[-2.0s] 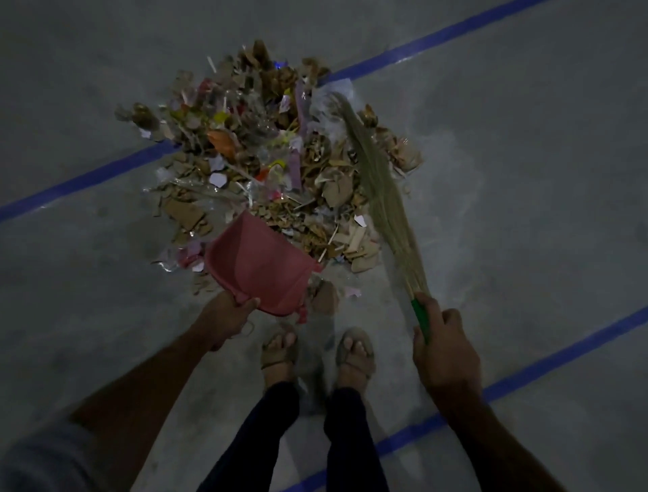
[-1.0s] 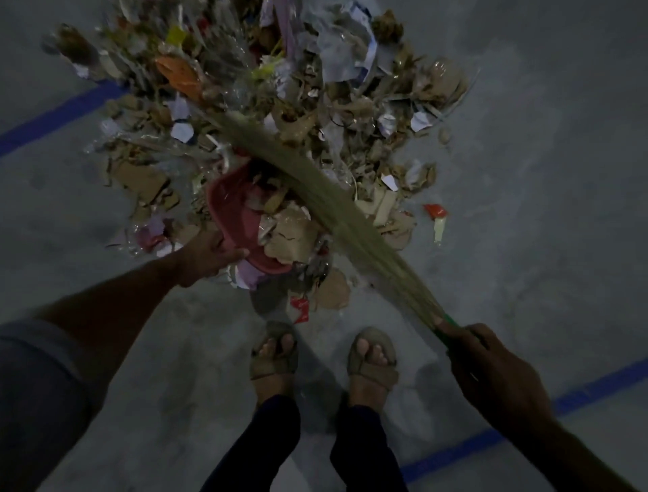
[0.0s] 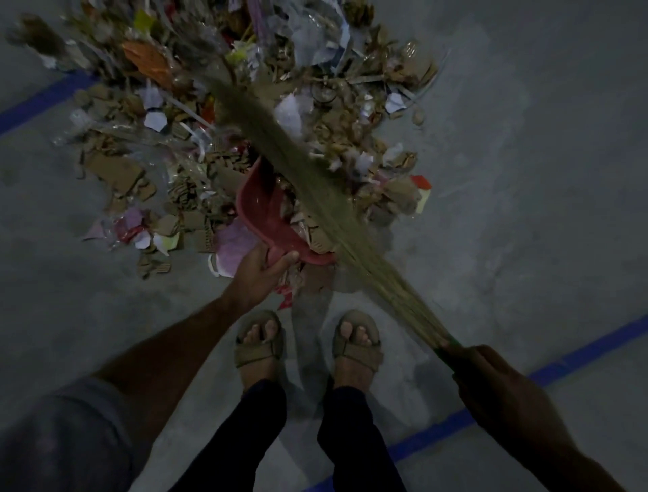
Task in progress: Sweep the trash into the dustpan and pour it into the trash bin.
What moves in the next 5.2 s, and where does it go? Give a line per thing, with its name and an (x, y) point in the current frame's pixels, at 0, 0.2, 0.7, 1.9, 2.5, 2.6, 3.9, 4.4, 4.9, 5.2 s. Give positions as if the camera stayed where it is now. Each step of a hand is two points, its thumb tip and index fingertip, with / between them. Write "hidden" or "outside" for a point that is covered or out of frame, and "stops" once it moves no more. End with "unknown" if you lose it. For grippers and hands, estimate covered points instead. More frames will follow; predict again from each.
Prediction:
pile of cardboard scraps and wrappers: (248, 101) (231, 106) stops
scoop of cardboard and paper scraps: (324, 198) (324, 185) (264, 31) hidden hidden hidden hidden outside stops
left hand: (294, 254)/(286, 259) (292, 261)/(287, 274) unknown
right hand: (456, 392)/(438, 346) (464, 423)/(448, 370) unknown

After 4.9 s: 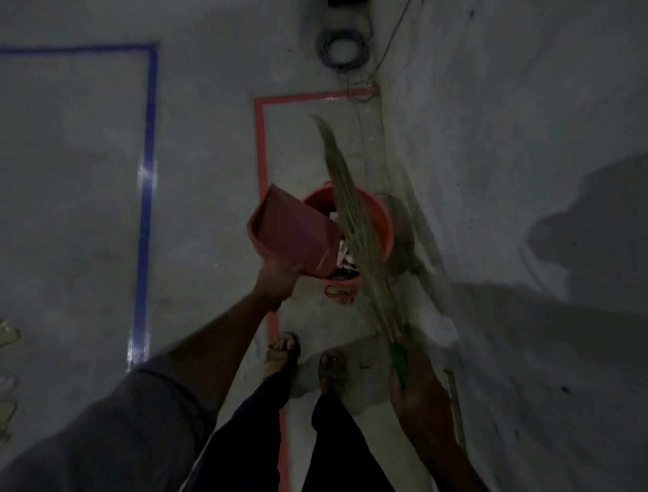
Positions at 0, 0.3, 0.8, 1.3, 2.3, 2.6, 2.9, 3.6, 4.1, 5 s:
red plastic dustpan: (295, 233) (221, 261) outside outside outside outside outside outside outside outside
grass broom with green handle: (367, 254) (280, 225) outside outside outside outside outside outside outside outside
pile of cardboard scraps and wrappers: (6, 375) (6, 375) (6, 375) (6, 375) (6, 375) (6, 375) (6, 375) outside outside outside
left hand: (302, 267)/(298, 273) (243, 301)/(236, 321) outside outside outside outside outside outside outside outside
right hand: (394, 372)/(397, 336) (349, 354)/(353, 314) outside/(109, 450) outside outside outside outside outside outside outside

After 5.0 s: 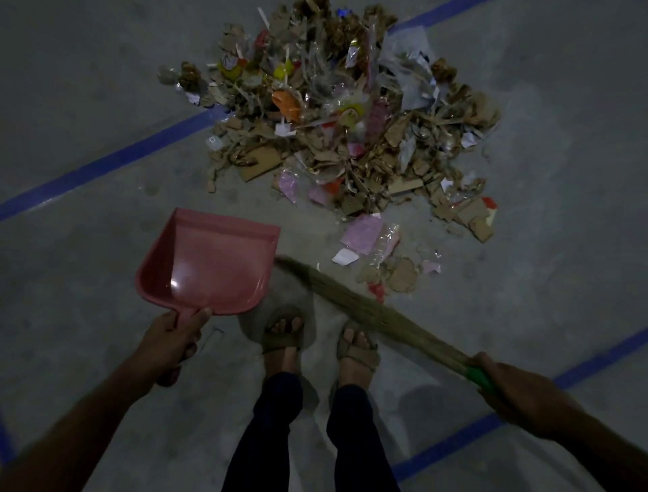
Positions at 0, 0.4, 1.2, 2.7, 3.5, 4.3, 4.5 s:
red plastic dustpan: (211, 264) (204, 265) (172, 279) (257, 222) (263, 178) (313, 159) (314, 165)
grass broom with green handle: (390, 322) (387, 212) (330, 205) (386, 215) (415, 115) (378, 175) (371, 181)
pile of cardboard scraps and wrappers: (344, 122) (346, 121) (337, 120) (354, 99) (336, 86) (359, 91) (357, 93)
left hand: (210, 309)/(197, 324) (211, 315)/(200, 333) (182, 323)/(171, 339) (253, 268)/(240, 281) (253, 208)/(242, 214) (315, 182)/(306, 185) (320, 192)/(310, 195)
right hand: (477, 389)/(470, 363) (454, 316)/(457, 291) (364, 279)/(371, 257) (445, 355)/(456, 323) (441, 210)/(452, 185) (419, 248)/(419, 226) (406, 268)/(408, 245)

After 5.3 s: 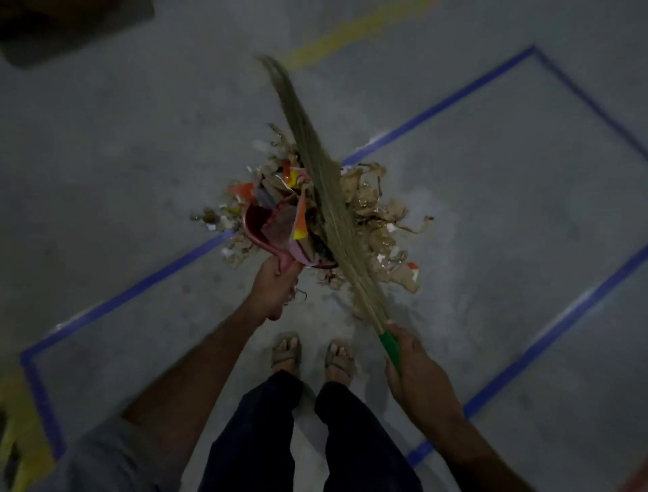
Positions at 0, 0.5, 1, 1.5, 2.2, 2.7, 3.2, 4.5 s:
red plastic dustpan: (278, 229) (262, 290) outside hidden outside outside outside outside
grass broom with green handle: (341, 231) (368, 307) outside hidden hidden outside outside outside
scoop of colourful wrappers and cardboard: (309, 208) (331, 260) outside hidden hidden outside outside outside
left hand: (302, 258)/(289, 275) (305, 333)/(284, 360) outside outside outside outside outside outside
right hand: (386, 359)/(388, 324) outside/(433, 458) outside unknown

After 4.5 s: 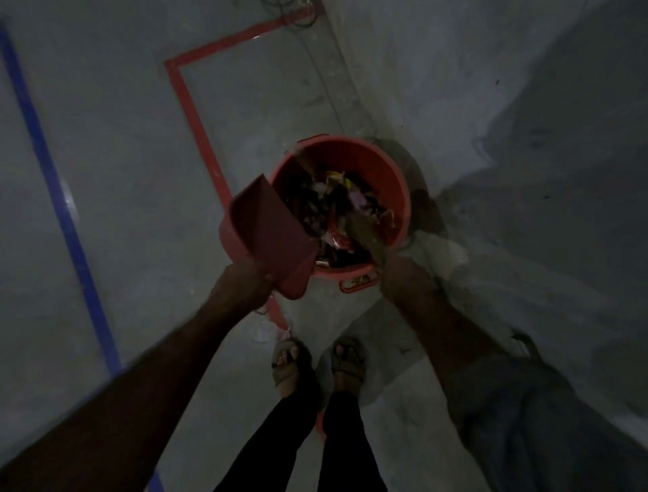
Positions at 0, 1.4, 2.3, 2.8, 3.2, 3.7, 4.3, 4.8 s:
red plastic dustpan: (268, 236) outside hidden hidden hidden outside outside outside
grass broom with green handle: (364, 233) hidden hidden hidden hidden outside outside outside
scoop of colourful wrappers and cardboard: (339, 213) outside hidden hidden hidden hidden hidden hidden
left hand: (271, 274)/(263, 285) outside unknown
right hand: (383, 263)/(382, 261) outside unknown

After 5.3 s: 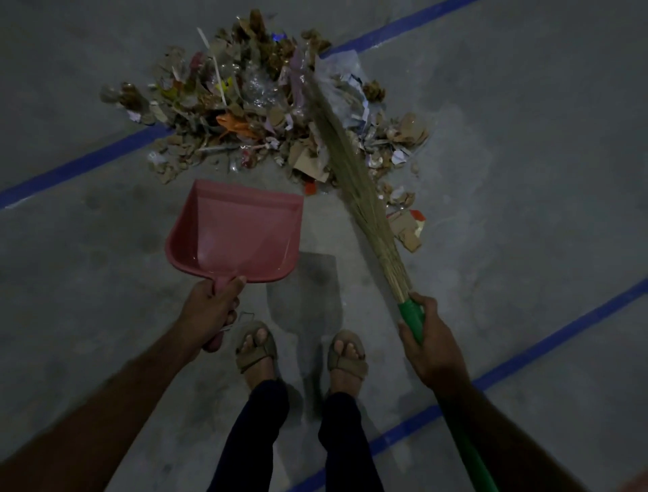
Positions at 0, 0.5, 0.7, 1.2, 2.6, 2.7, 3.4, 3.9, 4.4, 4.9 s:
red plastic dustpan: (237, 232) (268, 220) (232, 218) (162, 191) (34, 106) (15, 106) outside (70, 94) (106, 108) (175, 112)
grass broom with green handle: (370, 213) (410, 255) (347, 208) (321, 154) (210, 144) (186, 133) (150, 111) (184, 115) (236, 98) (265, 121)
pile of cardboard scraps and wrappers: (278, 117) (277, 116) (268, 111) (250, 100) (261, 88) (255, 84) (257, 86) (252, 76) (258, 81) (292, 102)
left hand: (243, 277)/(237, 292) (268, 265)/(261, 278) (234, 260)/(227, 275) (176, 238)/(169, 254) (49, 158)/(35, 166) (30, 156)/(15, 164) outside (56, 132)/(37, 132) (87, 136)/(83, 140) (156, 132)/(149, 134)
right hand: (398, 324)/(410, 298) (396, 316)/(411, 307) (347, 274)/(359, 261) (352, 273)/(362, 247) (272, 196)/(277, 179) (252, 193)/(256, 174) (167, 173)/(182, 163) (213, 207)/(224, 179) (255, 198)/(264, 169) (303, 174)/(301, 151)

